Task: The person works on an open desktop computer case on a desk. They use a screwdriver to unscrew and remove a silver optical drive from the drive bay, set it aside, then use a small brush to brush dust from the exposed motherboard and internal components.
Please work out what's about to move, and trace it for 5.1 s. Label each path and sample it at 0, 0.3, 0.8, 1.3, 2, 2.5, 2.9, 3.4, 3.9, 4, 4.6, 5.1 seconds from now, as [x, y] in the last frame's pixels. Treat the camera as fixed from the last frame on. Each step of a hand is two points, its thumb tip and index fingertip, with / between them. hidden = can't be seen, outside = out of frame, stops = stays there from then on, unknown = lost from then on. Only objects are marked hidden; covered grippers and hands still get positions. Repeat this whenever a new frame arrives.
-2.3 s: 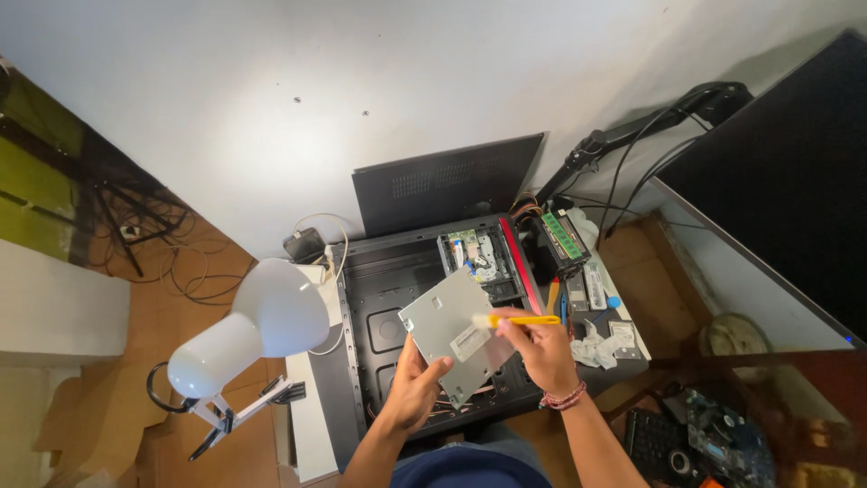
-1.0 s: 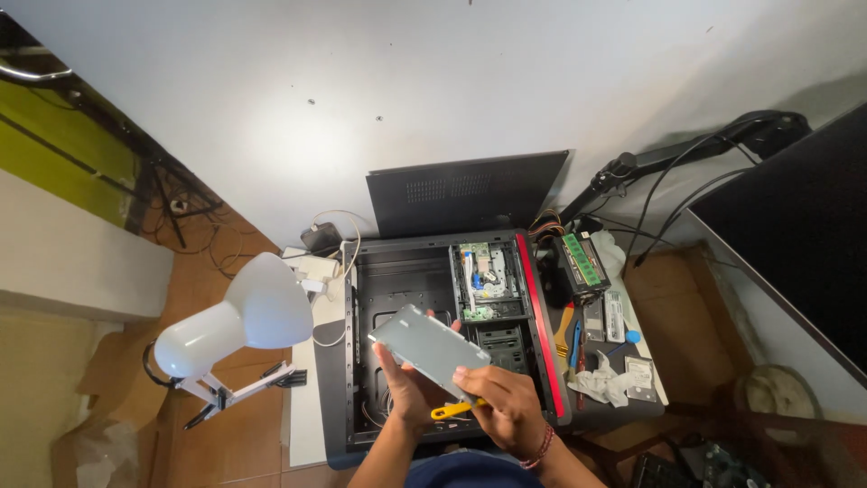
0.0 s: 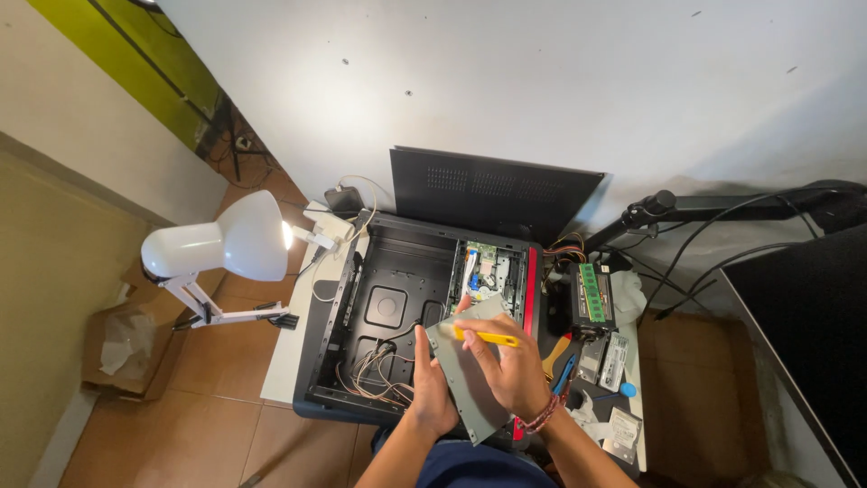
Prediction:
silver metal drive cover plate: [471, 369] [476, 369] [477, 367] [458, 354] [416, 338] [402, 327] [405, 336] [384, 327] [403, 313] [409, 319] [447, 339] [466, 344]
small yellow-handled brush: [484, 336] [486, 339] [486, 346] [479, 326] [469, 292] [462, 300] [430, 317] [423, 324] [495, 320] [497, 324] [511, 314] [545, 328]
left hand: [418, 329]/[474, 320] [418, 325]/[464, 302] [419, 326]/[465, 303] [442, 343]/[462, 331] [393, 319]/[417, 285] [379, 318]/[410, 276] [387, 329]/[414, 298] [367, 313]/[397, 273] [368, 288]/[394, 264] [375, 291]/[402, 267] [412, 307]/[438, 281] [424, 318]/[449, 289]
right hand: [468, 334]/[460, 322] [469, 338]/[458, 327] [470, 348]/[458, 345] [468, 322]/[460, 313] [457, 284]/[454, 273] [449, 292]/[450, 279] [413, 312]/[411, 294] [406, 321]/[400, 308] [486, 316]/[484, 300] [485, 322]/[476, 310] [497, 310]/[489, 291] [529, 328]/[520, 314]

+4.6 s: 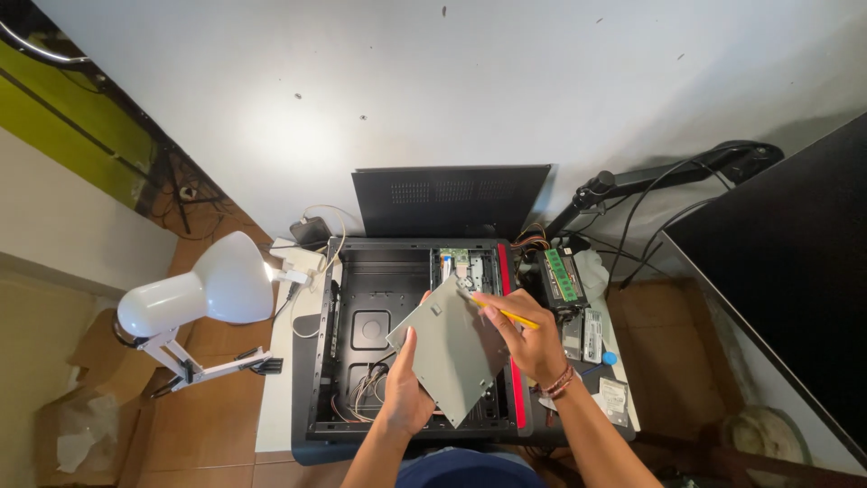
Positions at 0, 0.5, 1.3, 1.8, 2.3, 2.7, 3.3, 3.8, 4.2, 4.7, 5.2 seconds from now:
silver metal drive cover plate: [448, 350] [468, 350] [481, 349] [467, 345] [434, 320] [419, 307] [416, 305] [414, 308] [414, 312] [439, 333] [455, 356]
small yellow-handled brush: [504, 312] [537, 318] [568, 318] [557, 315] [493, 360] [474, 362] [483, 345] [445, 366] [509, 337] [528, 313] [493, 326]
left hand: [409, 326]/[428, 296] [422, 334]/[439, 302] [438, 337]/[454, 307] [425, 333]/[443, 304] [392, 314]/[429, 304] [379, 301]/[412, 292] [379, 293]/[412, 287] [377, 297]/[413, 292] [375, 301]/[412, 294] [417, 327]/[435, 316] [441, 357]/[447, 341]
right hand: [490, 311]/[478, 295] [522, 321]/[511, 310] [556, 318]/[545, 311] [544, 315]/[533, 303] [473, 361]/[462, 349] [456, 365]/[446, 360] [468, 335]/[465, 321] [421, 371]/[413, 369] [497, 331]/[490, 322] [517, 308]/[508, 307] [473, 333]/[466, 325]

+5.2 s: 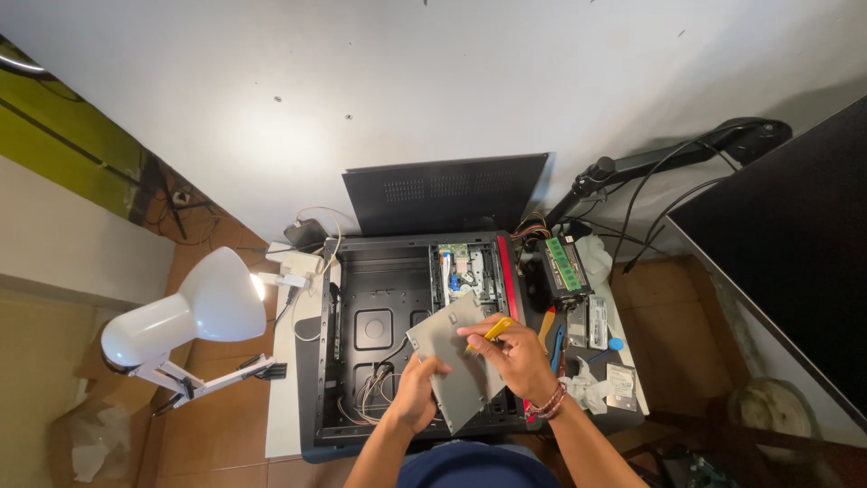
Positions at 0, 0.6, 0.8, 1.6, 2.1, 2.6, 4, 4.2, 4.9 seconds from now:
silver metal drive cover plate: [455, 361] [490, 378] [495, 369] [504, 329] [508, 331] [474, 324] [401, 314] [403, 312] [409, 308]
small yellow-handled brush: [492, 332] [505, 327] [506, 325] [570, 295] [565, 308] [539, 291] [501, 318] [506, 321] [516, 317]
left hand: [441, 363]/[447, 345] [477, 379]/[480, 356] [482, 379]/[483, 355] [505, 346]/[501, 314] [503, 357]/[506, 319] [471, 337]/[472, 312] [376, 308]/[395, 302] [376, 306]/[397, 300] [384, 310]/[402, 301]
right hand: [472, 341]/[464, 332] [489, 336]/[477, 326] [491, 334]/[479, 328] [555, 304]/[543, 293] [543, 311]/[535, 300] [515, 295]/[514, 285] [477, 310]/[481, 302] [483, 314]/[487, 306] [497, 313]/[500, 308]

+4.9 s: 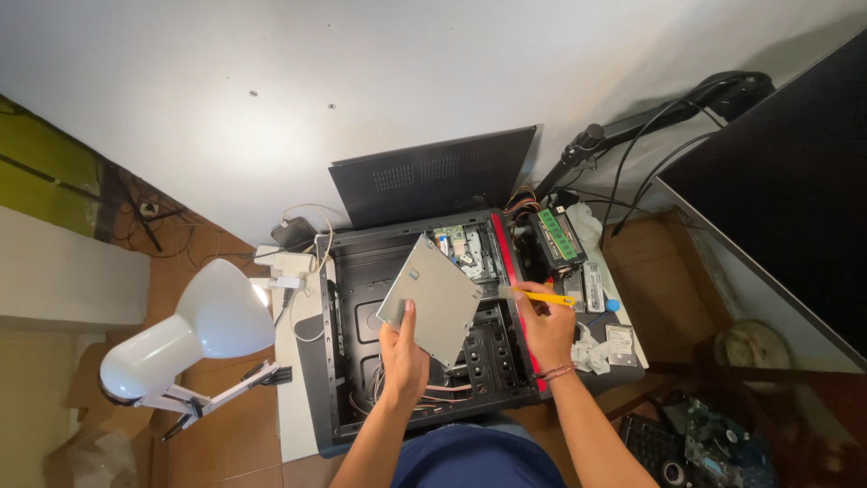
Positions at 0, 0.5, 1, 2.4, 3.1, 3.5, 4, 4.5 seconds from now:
silver metal drive cover plate: [431, 300] [446, 296] [462, 293] [483, 304] [484, 298] [445, 312] [438, 345] [447, 338]
small yellow-handled brush: [536, 296] [505, 344] [559, 330] [581, 272] [541, 294] [534, 302] [466, 298] [489, 293]
left hand: [407, 305]/[422, 293] [408, 305]/[432, 287] [450, 300]/[453, 282] [485, 317]/[475, 295] [423, 326]/[451, 297] [436, 331]/[438, 311] [428, 353]/[426, 296] [429, 353]/[428, 312]
right hand: [517, 294]/[518, 288] [486, 360]/[476, 353] [540, 347]/[529, 342] [564, 274]/[559, 270] [523, 289]/[511, 287] [530, 296]/[506, 311] [453, 297]/[445, 288] [475, 290]/[467, 280]

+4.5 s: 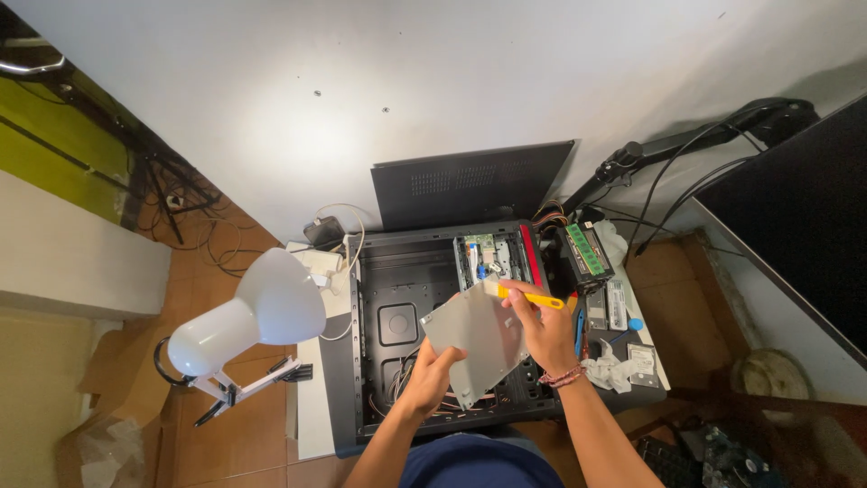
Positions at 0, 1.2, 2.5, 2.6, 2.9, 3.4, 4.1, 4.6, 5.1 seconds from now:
silver metal drive cover plate: [475, 340] [399, 321] stops
small yellow-handled brush: [526, 296] [493, 331] [433, 335] [431, 336] [417, 338] [415, 351] stops
left hand: [461, 353]/[460, 312] [387, 338]/[385, 332] [389, 335]/[392, 338] [391, 335]/[392, 339] [411, 330]/[415, 332] [408, 350]/[409, 348] [419, 354]/[415, 344] [457, 346]/[452, 338] [494, 291]/[485, 282]
right hand: [513, 292]/[503, 282] [489, 332]/[482, 345] [432, 343]/[423, 334] [429, 343]/[422, 334] [418, 339]/[419, 326] [455, 358]/[455, 350] [510, 362]/[510, 355] [583, 322]/[578, 319] [628, 310]/[621, 307]

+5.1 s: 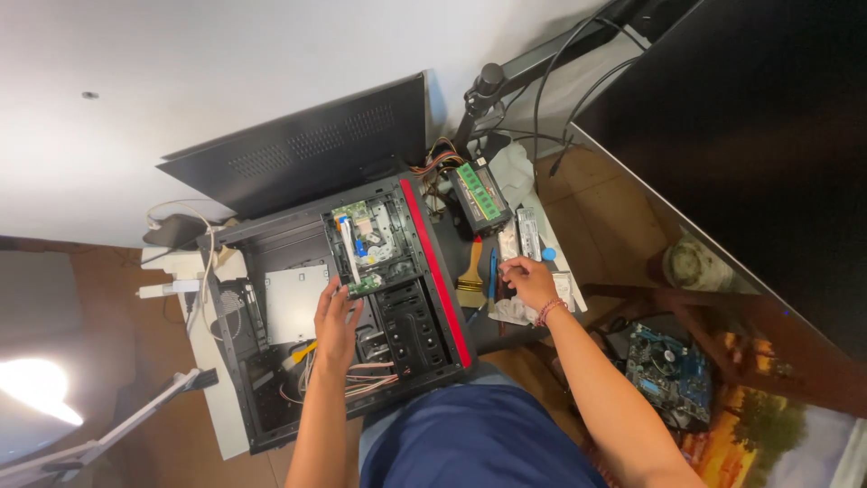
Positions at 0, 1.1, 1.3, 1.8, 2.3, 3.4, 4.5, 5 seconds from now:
small yellow-handled brush: [303, 352] [303, 352] [303, 352] [303, 352] [313, 346] [332, 352] [336, 364] [333, 346]
left hand: [342, 291]/[340, 277] [343, 293]/[341, 282] [340, 293]/[342, 282] [317, 318]/[318, 312] [327, 366]/[312, 362] [338, 356]/[329, 355] [333, 359]/[333, 368] [343, 345]/[334, 353]
right hand: [508, 271]/[502, 268] [492, 291]/[506, 287] [491, 281]/[504, 287] [484, 291]/[493, 286] [486, 298]/[496, 291] [439, 287]/[455, 294] [425, 299]/[446, 303] [344, 360]/[339, 347]

